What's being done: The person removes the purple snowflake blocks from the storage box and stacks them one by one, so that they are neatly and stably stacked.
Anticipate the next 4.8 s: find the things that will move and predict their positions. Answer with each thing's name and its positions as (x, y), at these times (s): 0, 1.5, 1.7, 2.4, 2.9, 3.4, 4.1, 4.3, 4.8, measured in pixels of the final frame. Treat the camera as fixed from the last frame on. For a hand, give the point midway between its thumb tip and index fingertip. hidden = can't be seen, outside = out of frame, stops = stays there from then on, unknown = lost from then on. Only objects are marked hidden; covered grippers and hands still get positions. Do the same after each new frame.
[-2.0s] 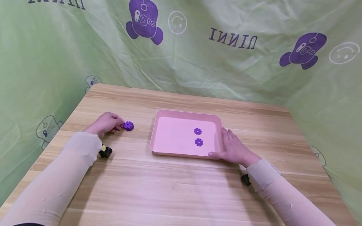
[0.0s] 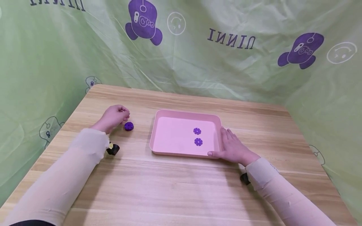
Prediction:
purple snowflake block: (197, 131) (197, 131) (197, 131) (197, 131) (197, 131) (198, 131) (188, 126) (180, 123) (167, 115)
left hand: (128, 113) (178, 113) (185, 114) (196, 129) (197, 132) (197, 131) (185, 125) (178, 122) (163, 115)

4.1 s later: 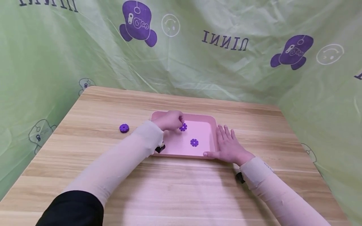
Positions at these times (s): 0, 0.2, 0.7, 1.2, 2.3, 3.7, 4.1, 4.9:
purple snowflake block: (183, 127) (175, 124) (162, 116) (149, 114) (125, 119) (123, 127) stops
left hand: (181, 126) (174, 123) (158, 116) (145, 113) (120, 119) (117, 126) (116, 128) (116, 120)

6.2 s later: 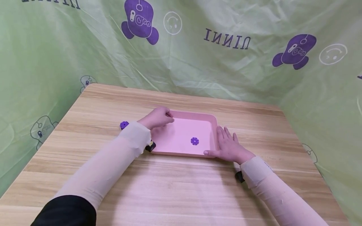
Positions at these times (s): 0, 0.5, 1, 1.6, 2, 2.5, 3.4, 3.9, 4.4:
purple snowflake block: (195, 141) (195, 141) (195, 141) (196, 143) (193, 143) (190, 127) (164, 117) (157, 114) (145, 113)
left hand: (173, 120) (190, 126) (196, 139) (195, 142) (194, 140) (186, 125) (160, 116) (153, 114) (141, 113)

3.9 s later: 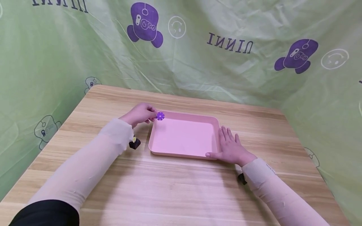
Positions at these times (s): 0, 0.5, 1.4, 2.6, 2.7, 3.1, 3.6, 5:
purple snowflake block: (160, 116) (148, 114) (136, 115) (128, 124) stops
left hand: (156, 115) (144, 114) (131, 116) (122, 124) (122, 125) (122, 126) (122, 126) (125, 128)

